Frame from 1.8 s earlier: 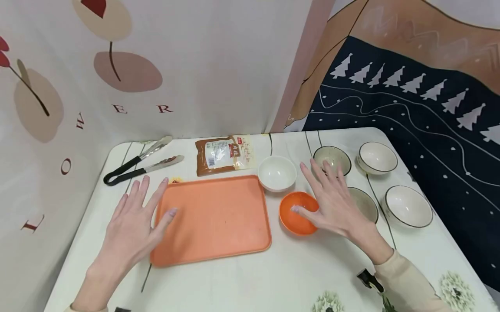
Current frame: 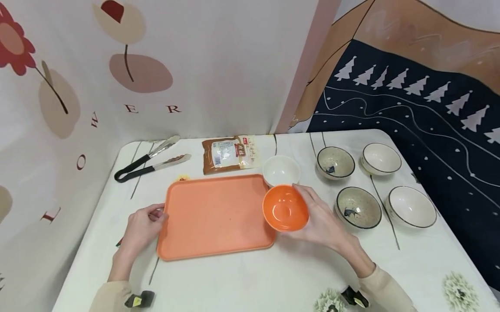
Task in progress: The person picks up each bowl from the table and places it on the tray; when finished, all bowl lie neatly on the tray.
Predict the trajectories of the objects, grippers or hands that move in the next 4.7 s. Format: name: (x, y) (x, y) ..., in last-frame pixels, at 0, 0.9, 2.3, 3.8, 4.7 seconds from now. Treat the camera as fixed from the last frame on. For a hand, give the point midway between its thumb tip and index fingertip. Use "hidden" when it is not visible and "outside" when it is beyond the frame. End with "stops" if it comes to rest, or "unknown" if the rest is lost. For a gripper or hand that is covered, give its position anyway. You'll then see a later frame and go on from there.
orange bowl: (285, 209) (209, 223) (164, 243) stops
right hand: (281, 208) (203, 223) (157, 241) (243, 166) (276, 177)

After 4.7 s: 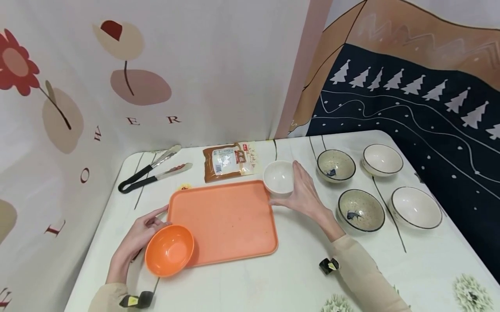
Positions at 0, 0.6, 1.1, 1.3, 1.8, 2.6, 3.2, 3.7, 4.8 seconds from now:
plain white bowl: (280, 178) (279, 177) (270, 174) (255, 174) (214, 187) (184, 199) (177, 199) stops
right hand: (276, 181) (279, 178) (267, 174) (252, 173) (209, 186) (179, 200) (173, 201) (171, 198) (198, 178)

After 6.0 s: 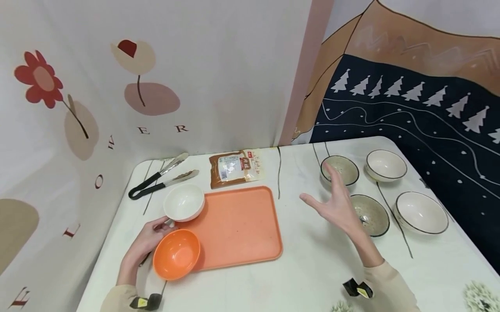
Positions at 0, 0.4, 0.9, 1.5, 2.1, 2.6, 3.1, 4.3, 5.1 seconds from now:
gray-green bowl with blue fish design: (370, 215) (370, 215) (370, 215) (363, 215) (363, 214) (356, 206) (319, 205) (235, 233) (222, 244)
right hand: (307, 178) (338, 187) (361, 200) (363, 215) (361, 216) (353, 206) (314, 207) (230, 234) (216, 244)

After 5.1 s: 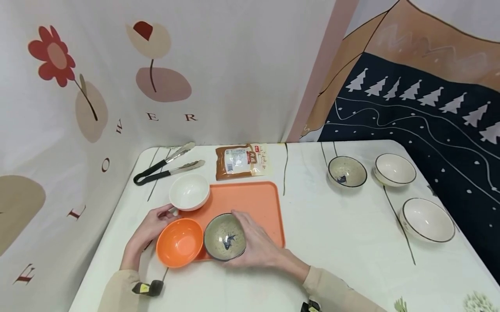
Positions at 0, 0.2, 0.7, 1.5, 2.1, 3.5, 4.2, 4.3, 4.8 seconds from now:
gray-green bowl with blue fish design: (347, 172) (347, 172) (347, 172) (347, 172) (347, 172) (330, 169) (279, 177) (273, 180) (246, 191)
right hand: (220, 237) (220, 238) (220, 240) (296, 169) (340, 159) (328, 169) (276, 177) (269, 180) (243, 190)

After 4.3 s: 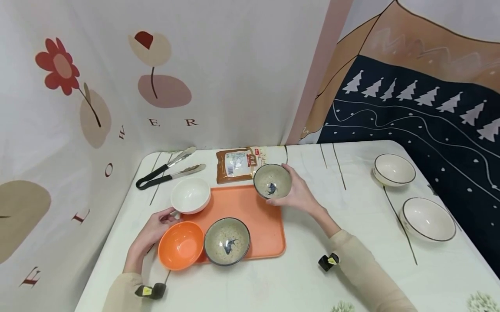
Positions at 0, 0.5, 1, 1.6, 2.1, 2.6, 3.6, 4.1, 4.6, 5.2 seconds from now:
gray-green bowl with blue fish design: (273, 182) (246, 193) (234, 194) (229, 197) stops
right hand: (269, 182) (243, 192) (231, 193) (223, 190) (221, 189) (227, 188) (314, 180) (379, 177) (428, 193) (435, 214)

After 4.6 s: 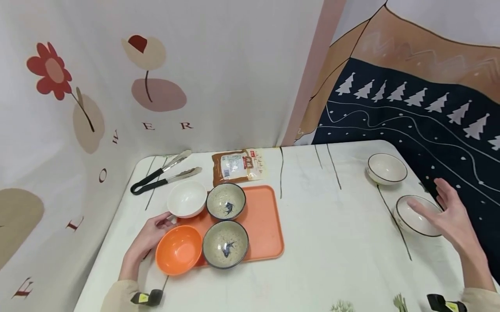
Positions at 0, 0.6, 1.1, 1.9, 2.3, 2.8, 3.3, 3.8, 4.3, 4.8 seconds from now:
white bowl with dark rim: (420, 217) (420, 217) (419, 215) (393, 199) (358, 198) (319, 206) (290, 219) (273, 230) (272, 233) (271, 235)
right hand: (419, 190) (427, 211) (422, 215) (391, 198) (353, 199) (313, 206) (284, 220) (268, 230) unknown

